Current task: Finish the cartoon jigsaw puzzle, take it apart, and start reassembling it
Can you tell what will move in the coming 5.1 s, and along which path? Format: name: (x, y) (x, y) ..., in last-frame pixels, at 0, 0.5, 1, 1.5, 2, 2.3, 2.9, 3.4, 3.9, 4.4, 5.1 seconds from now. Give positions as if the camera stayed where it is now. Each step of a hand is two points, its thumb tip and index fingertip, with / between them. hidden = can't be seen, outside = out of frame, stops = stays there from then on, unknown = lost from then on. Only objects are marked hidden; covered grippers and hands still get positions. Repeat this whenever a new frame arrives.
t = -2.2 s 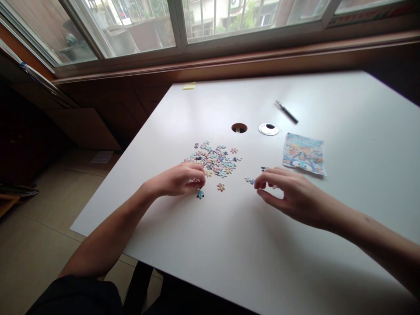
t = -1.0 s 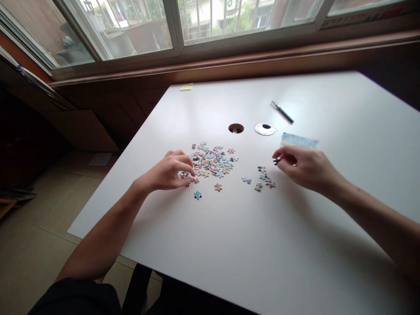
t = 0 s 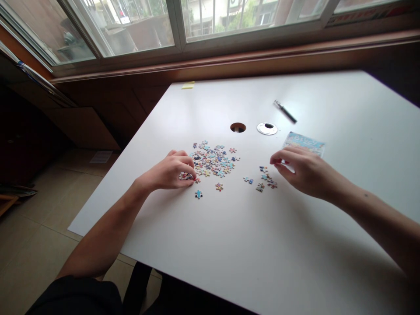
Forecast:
red patterned jigsaw piece: (196, 180) (189, 186) (186, 200) stops
black patterned jigsaw piece: (187, 182) (187, 182) (186, 182) (181, 191) stops
dark multicolored jigsaw piece: hidden hidden hidden hidden (180, 177) (178, 182) (203, 196) (234, 214) (271, 164) stops
purple and red jigsaw piece: hidden hidden hidden hidden hidden hidden hidden hidden hidden (182, 166) (240, 223)
left hand: (193, 181)/(194, 183) (186, 184)/(188, 186) (184, 180)/(188, 179) (181, 183)/(184, 186) (182, 179)/(184, 176) (181, 185)/(181, 182) (209, 197)/(218, 200) (228, 216)/(232, 222) (182, 169)/(185, 167) (185, 171)/(188, 169) (241, 227)/(244, 226)
right hand: (277, 165)/(272, 166) (275, 170)/(269, 170) (271, 170)/(268, 170) (272, 170)/(268, 170) (271, 171)/(268, 170) (271, 171)/(268, 170) (251, 196)/(248, 195) (236, 216)/(237, 220) (277, 162)/(273, 162) (280, 162)/(278, 163) (241, 223)/(244, 224)

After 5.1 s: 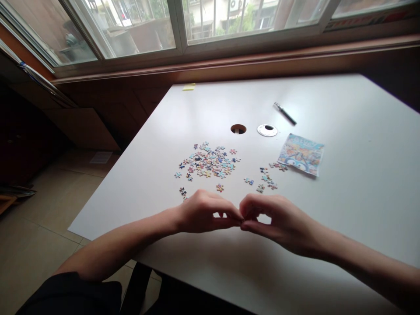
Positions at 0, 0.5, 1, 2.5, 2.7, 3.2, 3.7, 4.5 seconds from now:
purple and red jigsaw piece: (241, 223) (279, 171) (281, 172) (279, 173) (281, 173) (283, 176) stops
left hand: (242, 227)/(245, 227) (188, 167)/(189, 166) (188, 170)/(188, 170) (174, 168)/(181, 165) (184, 169)/(191, 171) (199, 178)/(196, 181) (190, 170)/(203, 172) (241, 219)/(251, 218)
right hand: (242, 224)/(245, 224) (281, 168)/(278, 169) (280, 169)/(281, 169) (281, 169)/(275, 170) (282, 168)/(278, 168) (281, 169)/(276, 169) (281, 169)/(276, 170) (242, 220)/(242, 211)

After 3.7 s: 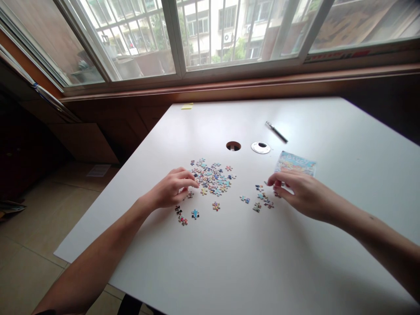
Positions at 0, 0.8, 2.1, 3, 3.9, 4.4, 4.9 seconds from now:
pink and teal jigsaw piece: hidden hidden hidden hidden (231, 214) (253, 191) hidden
left hand: (186, 188)/(199, 190) (235, 243)/(245, 242) (208, 207)/(204, 212) (191, 188)/(199, 187) (184, 176)/(190, 179) (182, 184)/(193, 186) (178, 187)/(182, 196)
right hand: (275, 187)/(270, 188) (236, 245)/(237, 234) (255, 207)/(246, 207) (270, 180)/(268, 180) (253, 226)/(233, 213) (258, 199)/(255, 196) (257, 198)/(254, 195)

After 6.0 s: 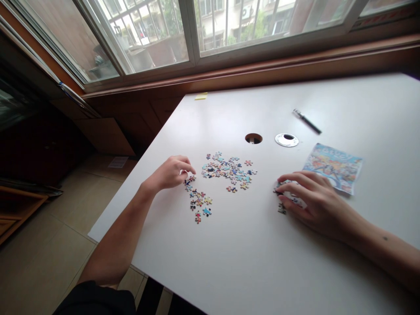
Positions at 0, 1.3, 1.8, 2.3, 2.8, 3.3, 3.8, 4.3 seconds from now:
pale blue jigsaw piece: hidden (237, 203) (264, 213) (270, 201) hidden hidden hidden hidden
pink and blue jigsaw piece: hidden hidden hidden hidden hidden (240, 196) (267, 201) hidden
left hand: (183, 172)/(196, 176) (213, 206)/(231, 212) (224, 206)/(240, 203) (222, 197)/(229, 195) (221, 197)/(217, 202) (232, 213)/(243, 200) (224, 197)/(227, 188) (239, 223)/(250, 209)
right hand: (283, 198)/(280, 194) (285, 197)/(280, 192) (279, 217)/(261, 210) (281, 210)/(270, 204) (283, 195)/(278, 189) (281, 201)/(273, 191) (280, 208)/(264, 198) (279, 213)/(261, 199)

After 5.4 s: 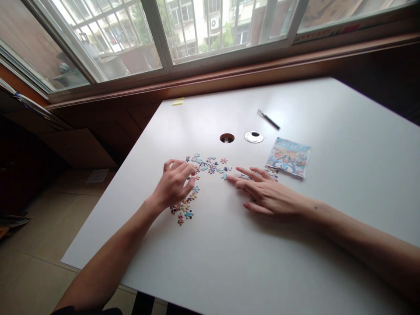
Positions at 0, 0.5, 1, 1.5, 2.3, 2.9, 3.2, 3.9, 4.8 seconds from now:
yellow and blue jigsaw piece: hidden hidden hidden (218, 186) (246, 192) hidden hidden hidden hidden
dark navy jigsaw piece: hidden (190, 171) (190, 171) (190, 171) (190, 171) (242, 203) (244, 200) (247, 191) (247, 190)
blue and purple jigsaw piece: hidden hidden hidden hidden (188, 159) (188, 159) (188, 159) (188, 159) (225, 191)
left hand: (194, 178)/(195, 178) (187, 181)/(193, 179) (179, 187)/(180, 194) (190, 198)/(211, 193) (177, 175)/(188, 171) (197, 188)/(208, 181) (180, 173)/(187, 172) (176, 173)/(179, 177) (206, 203)/(222, 198)
right hand: (246, 204)/(235, 190) (252, 190)/(246, 186) (252, 190)/(247, 185) (251, 191)/(247, 187) (248, 198)/(242, 191) (249, 201)/(234, 191) (251, 202)/(243, 199) (252, 193)/(247, 191) (251, 195)/(242, 190)

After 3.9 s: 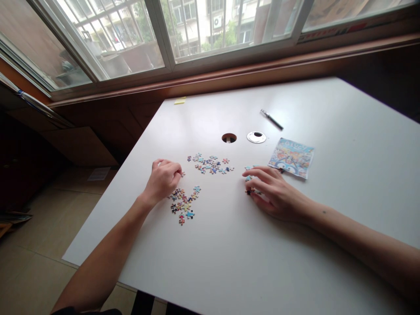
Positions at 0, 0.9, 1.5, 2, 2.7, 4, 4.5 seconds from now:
blue and purple jigsaw piece: (189, 158) (226, 191) (239, 185) (240, 186) (240, 186) hidden hidden
gray-blue jigsaw piece: hidden hidden hidden (231, 198) (242, 182) hidden hidden
light blue jigsaw piece: hidden hidden hidden hidden hidden (235, 197) (240, 190)
left hand: (178, 172)/(181, 177) (207, 203)/(224, 198) (185, 175)/(192, 174) (198, 189)/(211, 177) (175, 171)/(181, 168) (206, 193)/(223, 186) (185, 171)/(191, 167)
right hand: (254, 193)/(249, 191) (253, 196)/(244, 191) (253, 194)/(242, 188) (252, 205)/(236, 200) (252, 193)/(246, 190) (252, 201)/(239, 194) (252, 197)/(241, 191)

